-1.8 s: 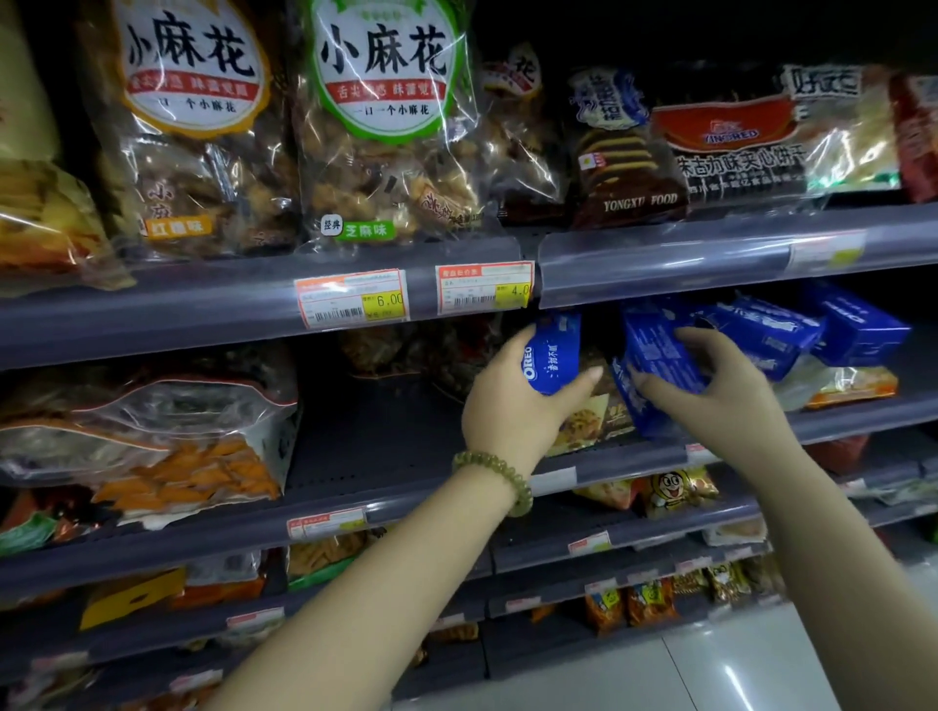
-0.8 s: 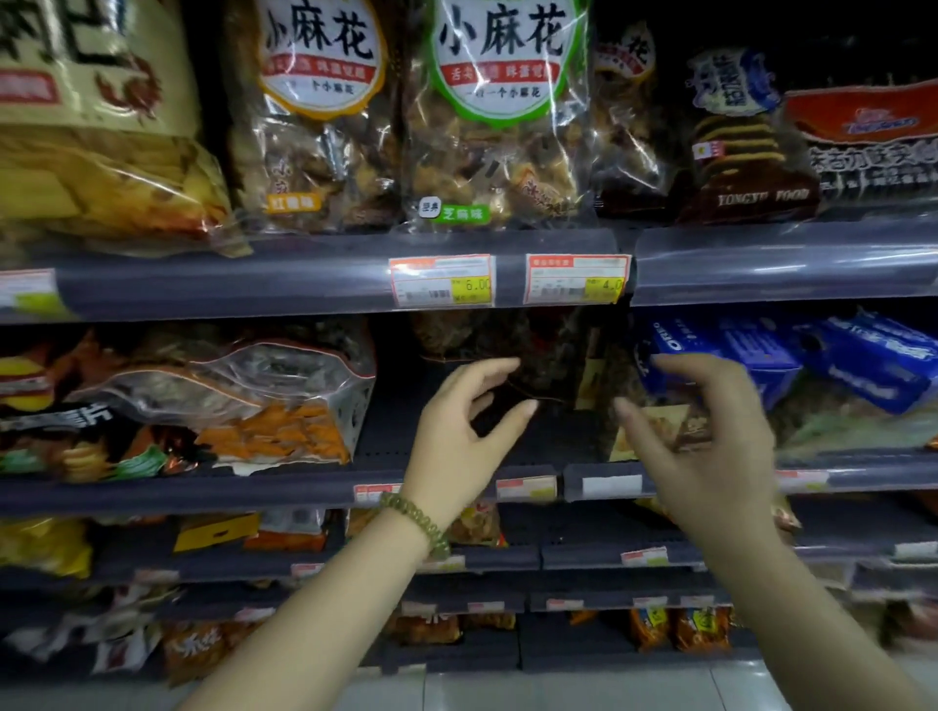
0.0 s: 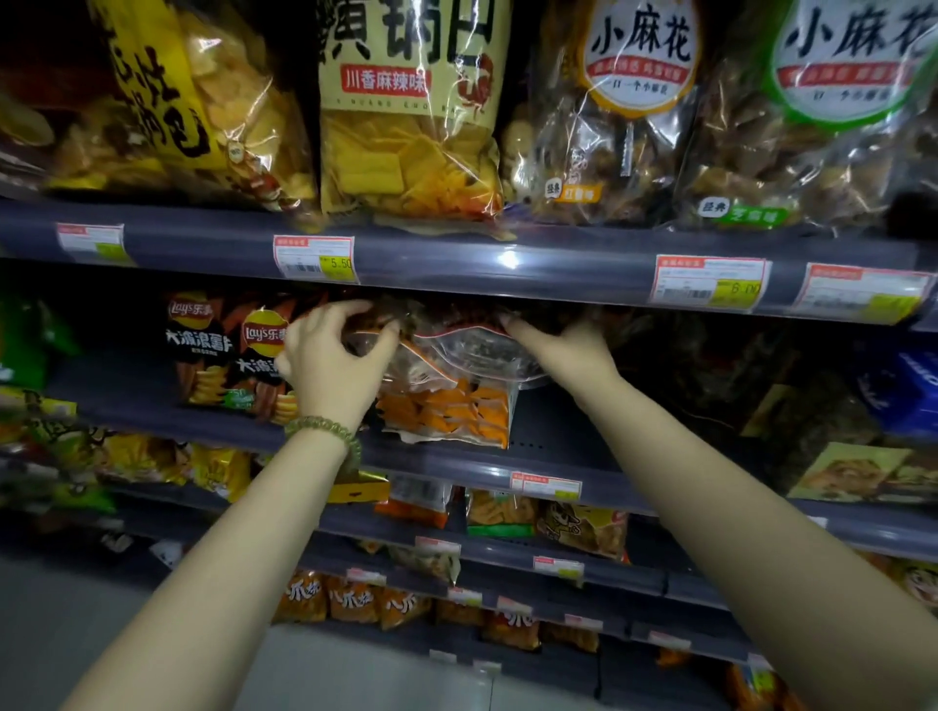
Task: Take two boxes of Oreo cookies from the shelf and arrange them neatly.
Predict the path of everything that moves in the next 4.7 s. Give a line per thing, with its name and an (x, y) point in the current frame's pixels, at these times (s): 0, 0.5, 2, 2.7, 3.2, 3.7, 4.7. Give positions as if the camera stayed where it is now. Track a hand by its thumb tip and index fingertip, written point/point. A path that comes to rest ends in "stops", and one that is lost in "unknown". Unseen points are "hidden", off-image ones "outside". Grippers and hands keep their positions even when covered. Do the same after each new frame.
clear bag of peanut brittle: (396, 344) (393, 356) (498, 398) (586, 379) (582, 377) (580, 372) (595, 372)
clear bag of black sesame brittle: (484, 346) (511, 363) (640, 421) (739, 401) (722, 394) (713, 393) (730, 392)
left hand: (390, 320)/(372, 306) (396, 375)/(340, 322) (497, 457)/(451, 374) (585, 422)/(548, 356) (575, 415)/(545, 354) (563, 419)/(541, 363) (595, 367)/(559, 308)
right hand: (501, 311)/(548, 306) (519, 364)/(585, 332) (655, 481)/(674, 426) (737, 440)/(787, 412) (728, 437)/(780, 407) (723, 446)/(796, 422) (715, 433)/(788, 391)

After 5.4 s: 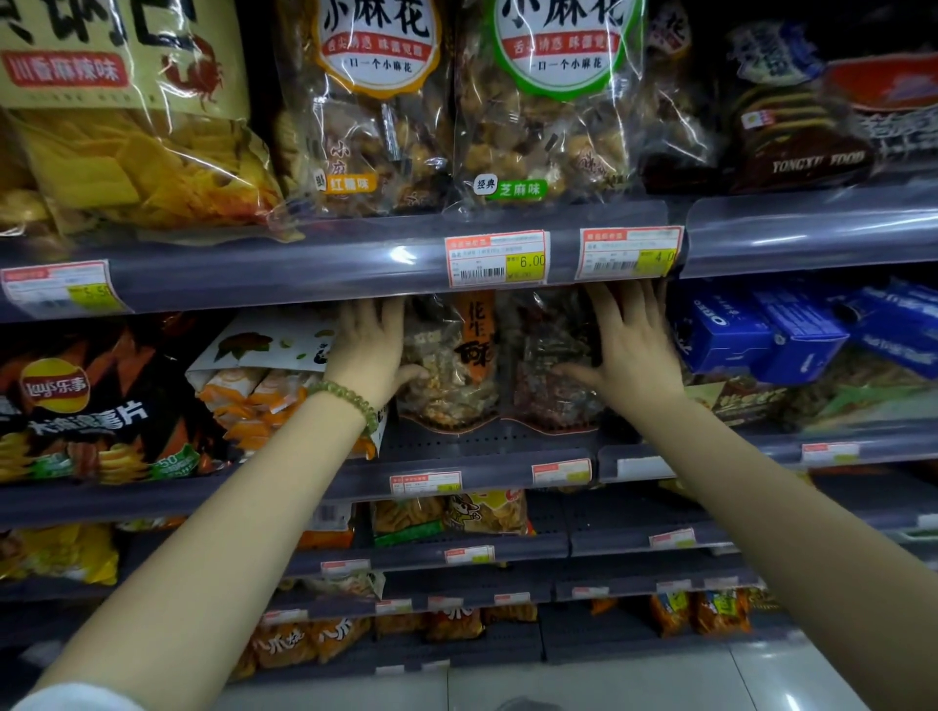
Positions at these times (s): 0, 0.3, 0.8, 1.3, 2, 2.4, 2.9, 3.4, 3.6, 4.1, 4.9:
clear bag of peanut brittle: (448, 364) (456, 364) (451, 362) (448, 362) (432, 371) (433, 373) (419, 371) (418, 375) (421, 375) (420, 376) (445, 372)
clear bag of black sesame brittle: (560, 361) (561, 362) (556, 359) (554, 359) (553, 361) (553, 362) (539, 361) (566, 342) (566, 342) (566, 342) (557, 363)
white and orange snack bag: (276, 381) (276, 381) (276, 381) (276, 381) (276, 381) (276, 381) (287, 389) (299, 386) (298, 388) (279, 391) (288, 403)
left hand: (428, 368)/(391, 280) (438, 389)/(431, 281) (438, 378)/(414, 294) (439, 371)/(384, 288) (413, 347)/(373, 276) (404, 338)/(391, 293) (354, 336)/(325, 309) (304, 379)/(311, 357) (294, 385)/(295, 365) (343, 379)/(323, 331) (448, 403)/(422, 295)
right hand: (559, 369)/(591, 276) (560, 378)/(593, 277) (544, 392)/(566, 292) (544, 401)/(576, 298) (549, 367)/(592, 271) (560, 355)/(603, 270) (513, 385)/(536, 296) (429, 341)/(458, 298) (433, 346)/(462, 310) (452, 337)/(502, 300) (551, 367)/(578, 280)

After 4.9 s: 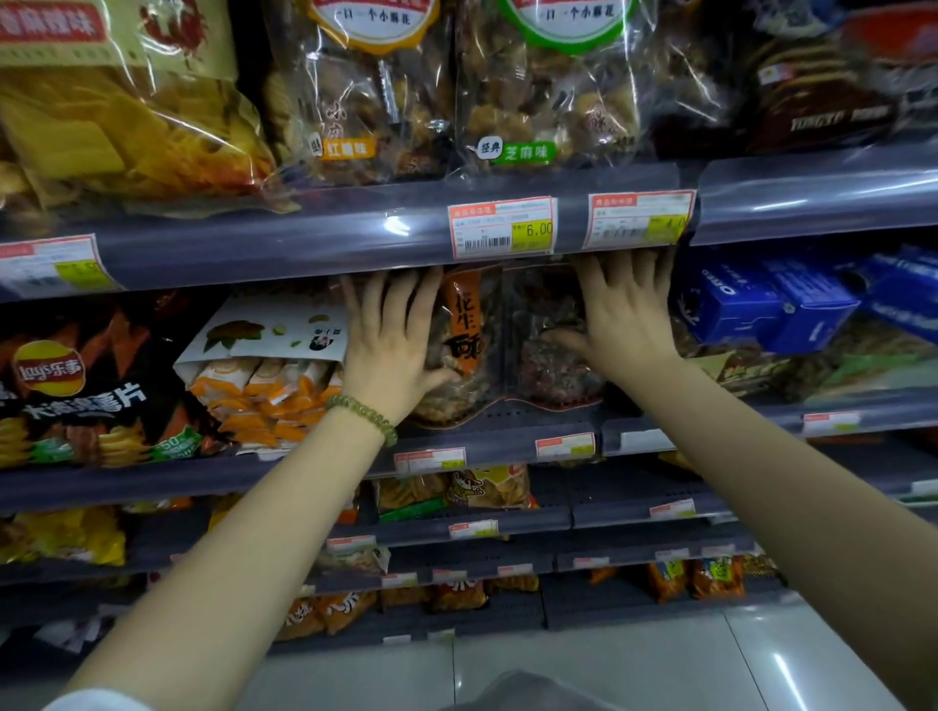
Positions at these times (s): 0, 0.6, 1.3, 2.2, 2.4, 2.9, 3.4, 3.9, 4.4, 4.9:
blue strawberry Oreo box: (728, 298) (728, 298) (728, 298) (732, 297) (751, 325) (735, 438) (818, 562) outside outside outside
blue and pink Oreo box: (806, 303) (806, 303) (806, 303) (796, 305) (802, 328) (850, 462) outside outside outside outside
clear bag of peanut brittle: (447, 349) (436, 347) (426, 353) (426, 353) (426, 353) (426, 353) (426, 353) hidden hidden hidden
left hand: (451, 380)/(423, 270) (458, 397)/(438, 295) (604, 388)/(586, 324) (746, 299)/(752, 275) (759, 358)/(757, 301) (742, 469)/(723, 437) (834, 603)/(800, 554) outside outside outside
right hand: (554, 341)/(582, 252) (548, 358)/(574, 259) (657, 361)/(679, 301) (811, 296)/(834, 289) (814, 357)/(828, 319) (857, 481)/(821, 461) outside outside outside outside

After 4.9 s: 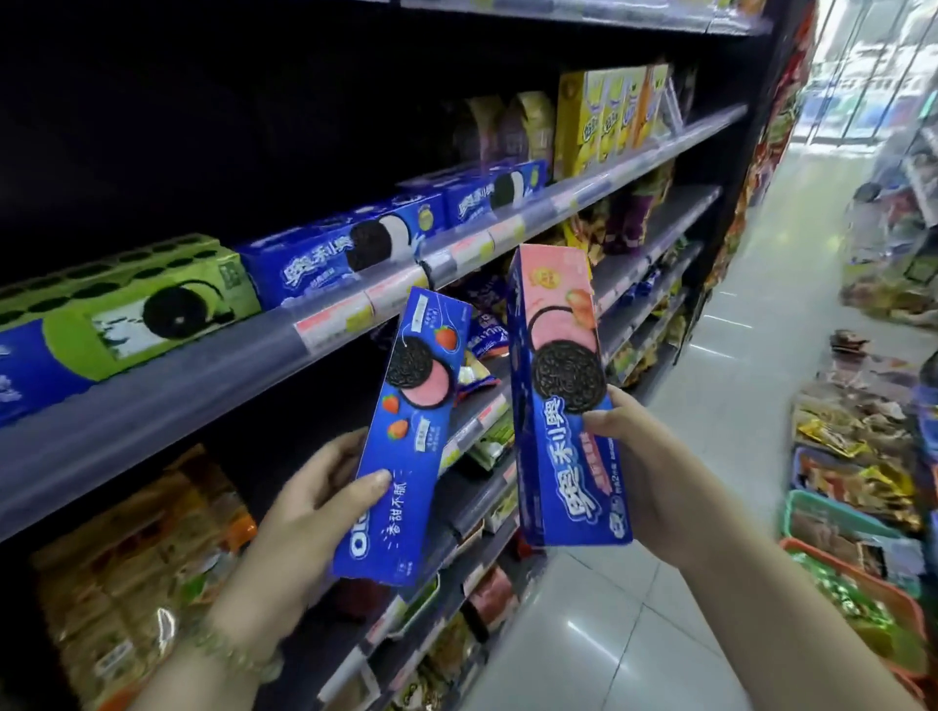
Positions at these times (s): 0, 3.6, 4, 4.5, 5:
blue strawberry Oreo box: (406, 435) (335, 200) (349, 202) stops
blue and pink Oreo box: (569, 396) (479, 157) (454, 169) stops
left hand: (389, 492)/(395, 446) (377, 154)/(353, 80) (400, 268)/(352, 231) outside unknown
right hand: (574, 430)/(545, 403) (515, 167)/(501, 138) (531, 223)/(499, 208) (416, 559)/(361, 588) outside

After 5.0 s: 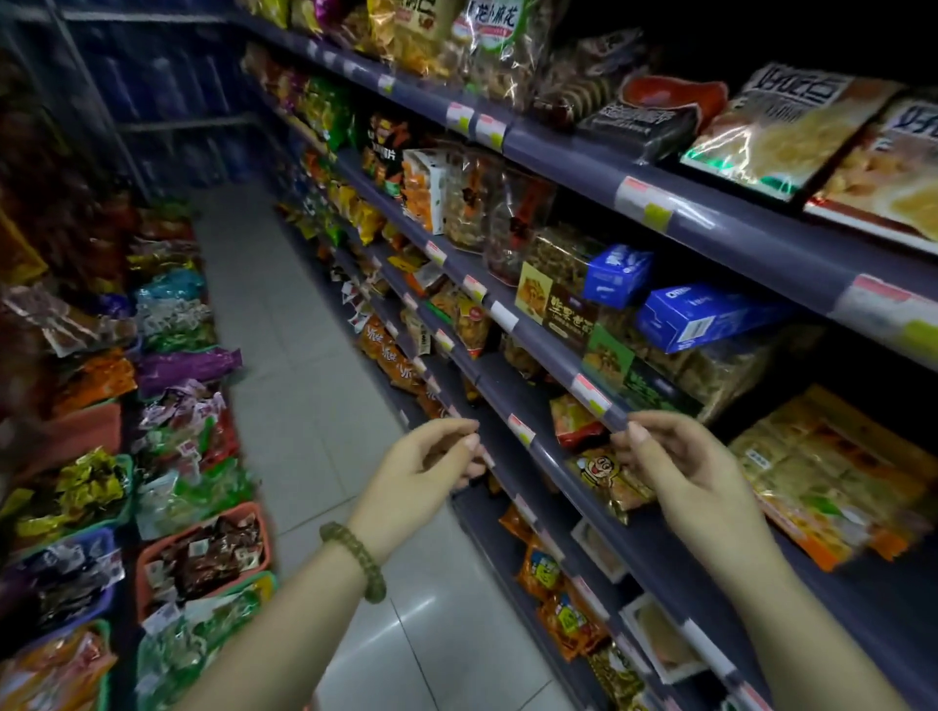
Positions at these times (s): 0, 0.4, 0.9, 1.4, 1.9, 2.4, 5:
blue original Oreo box: (617, 274) (617, 274) (616, 271) (600, 281) (556, 272) (576, 273) hidden
blue chocolate Oreo box: (703, 315) (703, 315) (689, 312) (688, 325) (674, 342) (751, 442) hidden
left hand: (471, 438)/(482, 425) (529, 347)/(539, 339) (597, 246)/(596, 262) (607, 268)/(607, 266) (516, 282)/(538, 259) (531, 263)/(555, 236) unknown
right hand: (636, 430)/(616, 418) (650, 334)/(644, 346) (695, 296)/(719, 325) (683, 322)/(718, 327) (650, 376)/(695, 358) (702, 515)/(789, 480) unknown

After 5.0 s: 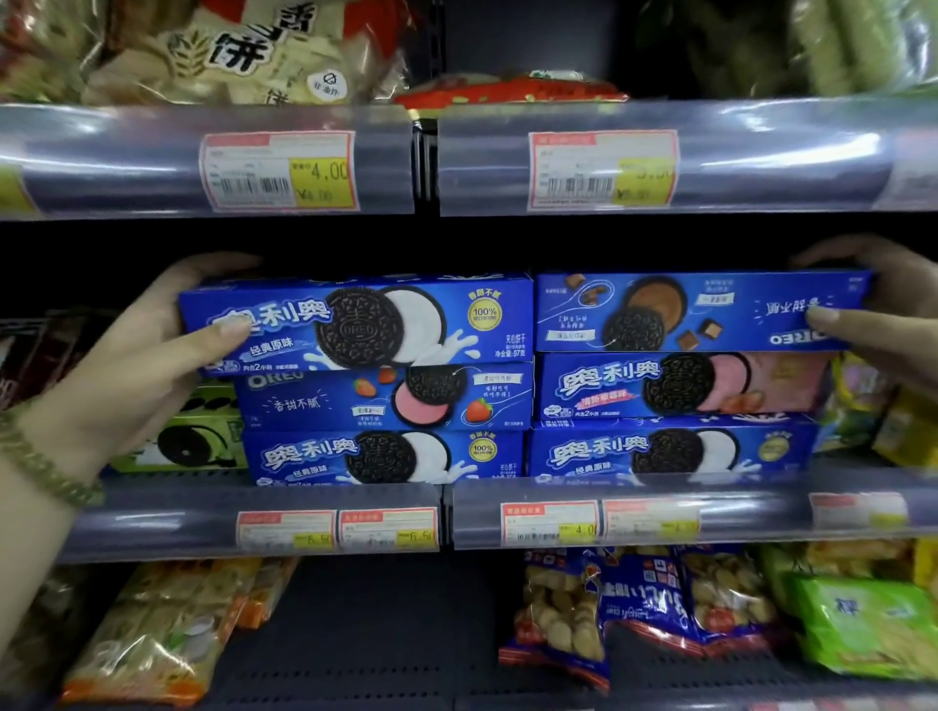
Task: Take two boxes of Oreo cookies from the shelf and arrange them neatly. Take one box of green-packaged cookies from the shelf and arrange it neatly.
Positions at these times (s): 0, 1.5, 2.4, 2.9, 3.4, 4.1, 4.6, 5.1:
blue original Oreo box: (359, 324) (372, 317) (380, 317) (385, 316) stops
blue chocolate Oreo box: (701, 311) (691, 310) (710, 314) (717, 326) (732, 352) hidden hidden hidden
green and blue Oreo box: (176, 435) (176, 435) (176, 435) (176, 435) (176, 435) (176, 435) (149, 437) (156, 434)
left hand: (235, 332)/(253, 261) (312, 351)/(245, 237) (294, 343)/(249, 286) unknown
right hand: (796, 320)/(796, 274) (773, 357)/(784, 256) (782, 327)/(824, 266) unknown

